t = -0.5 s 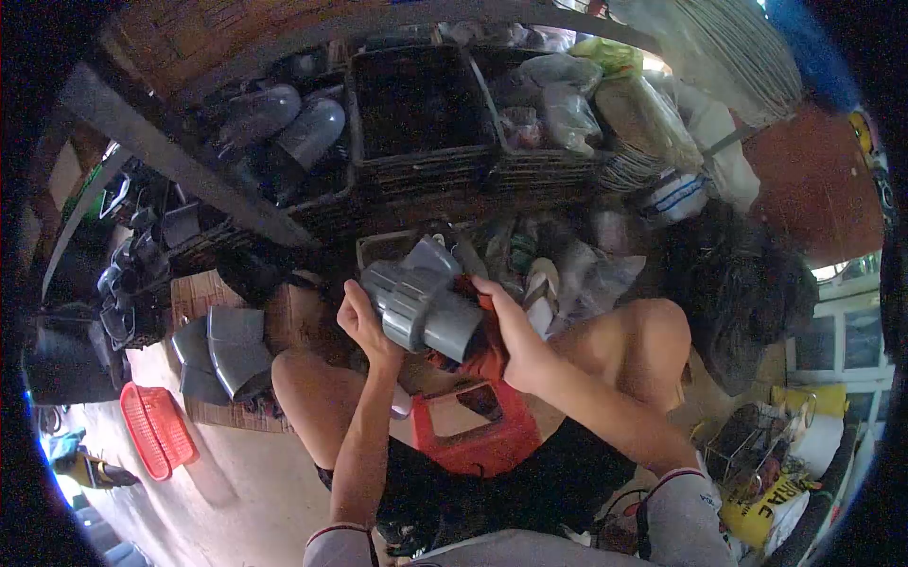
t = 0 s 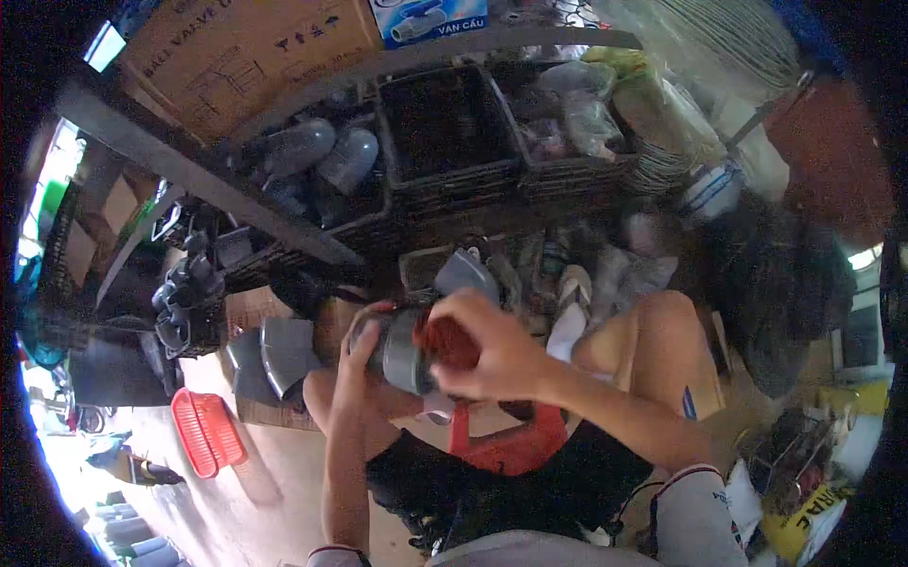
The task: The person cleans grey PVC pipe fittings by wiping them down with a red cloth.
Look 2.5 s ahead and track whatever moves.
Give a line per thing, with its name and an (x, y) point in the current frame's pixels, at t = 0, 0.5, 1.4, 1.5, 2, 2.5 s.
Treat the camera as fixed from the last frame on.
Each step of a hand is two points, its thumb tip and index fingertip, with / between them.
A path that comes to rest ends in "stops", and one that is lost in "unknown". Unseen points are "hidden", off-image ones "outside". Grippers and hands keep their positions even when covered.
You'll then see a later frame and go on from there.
grey PVC pipe fitting: (397, 352) (390, 393) (384, 387) (388, 389) (403, 404) (402, 414)
red cloth: (448, 342) (440, 399) (431, 386) (435, 378) (447, 411) (449, 419)
left hand: (383, 346)/(364, 302) (356, 381)/(357, 365) (346, 378)/(347, 369) (351, 385)/(348, 370) (374, 383)/(397, 373) (376, 388)/(399, 380)
right hand: (442, 366)/(434, 316) (432, 425)/(407, 379) (424, 418)/(415, 353) (424, 402)/(416, 342) (462, 443)/(419, 374) (464, 449)/(421, 388)

